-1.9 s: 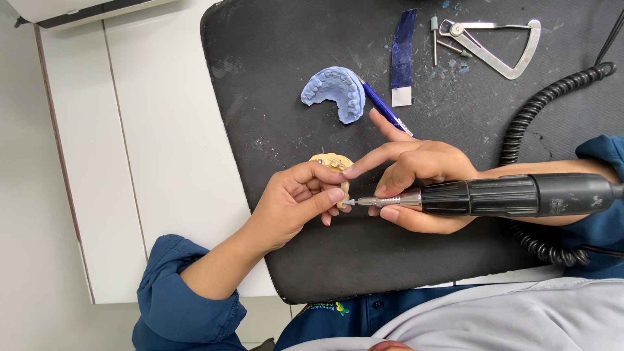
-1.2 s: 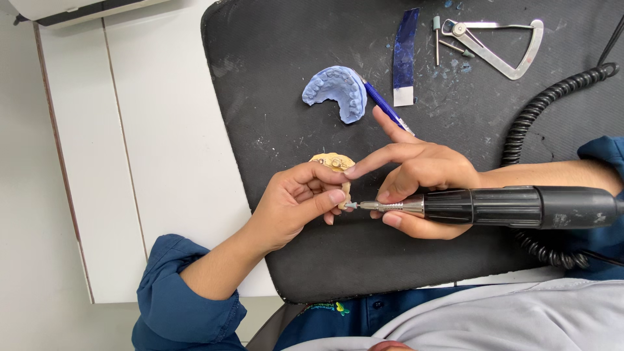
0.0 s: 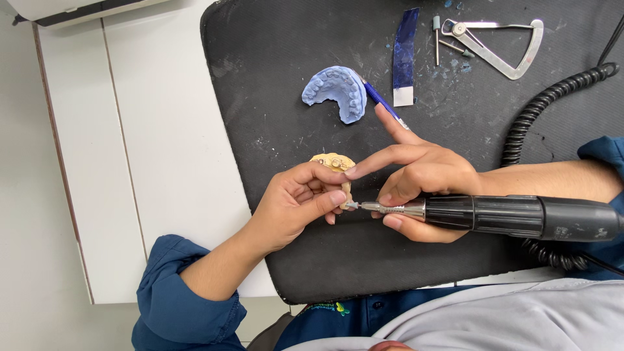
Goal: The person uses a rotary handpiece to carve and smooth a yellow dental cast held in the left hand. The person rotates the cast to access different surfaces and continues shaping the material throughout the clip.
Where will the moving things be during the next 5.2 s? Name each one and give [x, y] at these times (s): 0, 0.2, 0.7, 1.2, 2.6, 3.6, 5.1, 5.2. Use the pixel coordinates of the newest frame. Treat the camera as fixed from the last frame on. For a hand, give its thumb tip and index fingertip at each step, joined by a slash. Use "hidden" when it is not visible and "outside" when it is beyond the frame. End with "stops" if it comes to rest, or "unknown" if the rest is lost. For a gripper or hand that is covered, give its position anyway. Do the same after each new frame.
black rotary handpiece: [497, 214] [497, 215] [496, 215] [496, 216] [498, 208] [498, 211] [506, 203] [507, 189]
right hand: [389, 210]/[394, 203] [390, 212]/[396, 206] [390, 211]/[398, 205] [389, 210]/[397, 204] [393, 214]/[403, 206] [389, 214]/[398, 206] [405, 200]/[413, 189] [408, 184]/[416, 172]

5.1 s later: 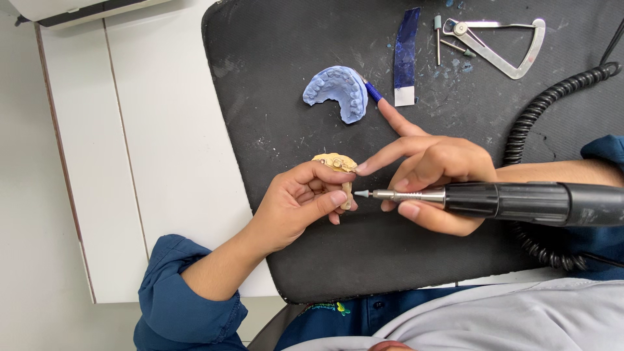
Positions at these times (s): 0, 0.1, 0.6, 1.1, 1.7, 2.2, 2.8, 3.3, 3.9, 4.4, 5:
black rotary handpiece: [507, 201] [508, 187] [506, 177] [508, 176] [509, 176] [509, 175] [508, 175] [509, 180] [508, 181] [462, 224] [457, 231]
yellow dental cast: [332, 163] [332, 163] [332, 163] [332, 163] [332, 163] [332, 163] [326, 176] [346, 185] [352, 197] [357, 189] [345, 193]
small beige dental bridge: [347, 194] [341, 191] hidden hidden hidden [330, 162] [331, 164] [337, 198] [344, 198] [350, 199] [341, 204]
left hand: [338, 196]/[349, 180] [334, 192]/[345, 176] [278, 136]/[290, 123] [322, 179]/[332, 159] [326, 175]/[336, 146] [327, 166]/[332, 138] [335, 172]/[319, 150] [344, 201]/[334, 189] [348, 209]/[341, 203] [349, 207]/[342, 192] [350, 207]/[342, 175]
right hand: [406, 199]/[415, 188] [409, 182]/[417, 171] [406, 170]/[416, 158] [409, 167]/[420, 157] [411, 167]/[421, 157] [410, 167]/[421, 157] [409, 161]/[419, 149] [411, 165]/[423, 149] [410, 164]/[422, 150] [371, 203]/[361, 180] [368, 203]/[365, 187]

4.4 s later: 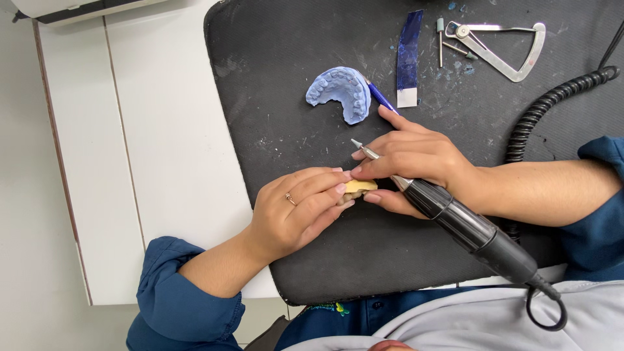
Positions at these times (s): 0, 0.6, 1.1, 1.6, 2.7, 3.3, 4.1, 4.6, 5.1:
black rotary handpiece: [460, 221] [455, 229] [456, 228] [455, 239] [449, 240] [448, 239] [442, 233] [431, 227] [428, 218]
yellow dental cast: [357, 187] [345, 191] [346, 191] [349, 203] [350, 204] [352, 201] [343, 198] [338, 194] [336, 189]
small beige dental bridge: [350, 197] [341, 202] [342, 201] [348, 217] [342, 219] [343, 212] [343, 204] [345, 187] [346, 173]
left hand: [349, 205]/[342, 189] [350, 205]/[342, 173] [351, 205]/[345, 175] [361, 218]/[352, 180] [352, 210]/[345, 183] [356, 213]/[351, 181] [354, 209]/[341, 184] [336, 184]/[337, 158] [336, 182]/[336, 163]
right hand: [370, 201]/[361, 178] [367, 200]/[365, 185] [368, 198]/[364, 183] [373, 203]/[368, 194] [370, 207]/[367, 197] [370, 203]/[366, 197] [367, 197]/[359, 185] [363, 191]/[358, 176] [363, 180]/[359, 165]

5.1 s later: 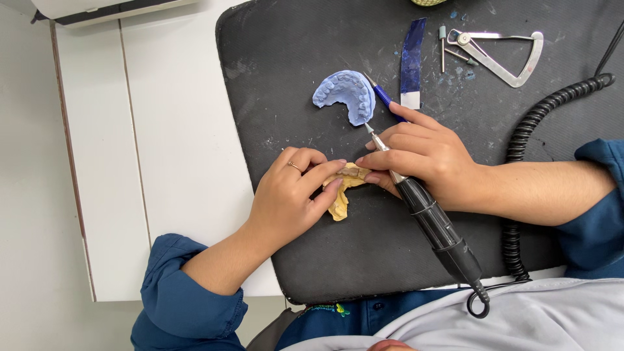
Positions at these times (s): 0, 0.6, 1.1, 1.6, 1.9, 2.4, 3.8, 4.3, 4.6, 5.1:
black rotary handpiece: [431, 217] [416, 216] [407, 217] [427, 217] [435, 218] [420, 216] [454, 225] [491, 216] [490, 213] [490, 210]
yellow dental cast: [340, 188] [338, 189] [347, 192] [346, 192] [346, 192] [350, 195] [350, 203] stops
small beige dental bridge: [350, 173] [342, 167] [345, 173] [345, 174] [345, 174] [341, 175] [338, 183] [335, 181] [335, 184] [345, 186]
left hand: [340, 181]/[340, 163] [330, 172]/[331, 165] [334, 176]/[340, 164] [337, 204]/[330, 176] [337, 213]/[337, 177] [347, 179]/[338, 168] [330, 190]/[336, 175] [327, 183]/[335, 163] [325, 183]/[331, 168] [337, 198]/[348, 168]
right hand: [367, 179]/[364, 164] [366, 182]/[357, 161] [367, 182]/[363, 163] [369, 177]/[368, 160] [370, 178]/[369, 160] [367, 185]/[359, 161] [377, 196]/[364, 173] [387, 198]/[391, 183] [390, 205]/[402, 190] [393, 208]/[401, 194]

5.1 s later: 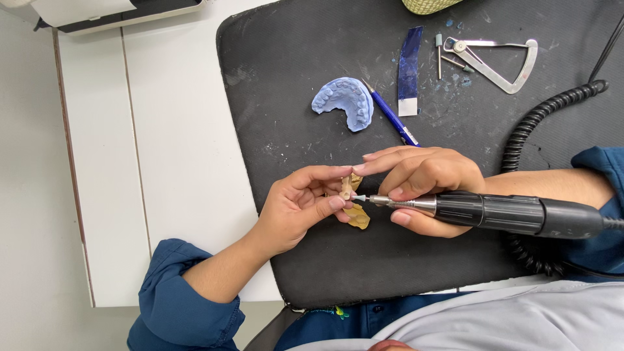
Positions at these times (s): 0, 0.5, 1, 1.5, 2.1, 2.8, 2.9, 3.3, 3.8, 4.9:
small beige dental bridge: [346, 188] [351, 195] [351, 197] [351, 197] [351, 198] [351, 198] [351, 198] [351, 199] [353, 202] [354, 204]
left hand: [339, 201]/[349, 171] [343, 209]/[355, 179] [342, 209]/[356, 181] [343, 211]/[356, 182] [344, 211]/[355, 184] [344, 210]/[354, 185] [345, 213]/[355, 186] [344, 212]/[354, 186] [344, 214]/[355, 189] [344, 214]/[353, 193]
right hand: [394, 210]/[402, 196] [397, 211]/[401, 197] [396, 215]/[400, 202] [397, 215]/[400, 202] [391, 221]/[397, 204] [390, 221]/[400, 206] [391, 223]/[400, 208] [393, 222]/[399, 208] stops

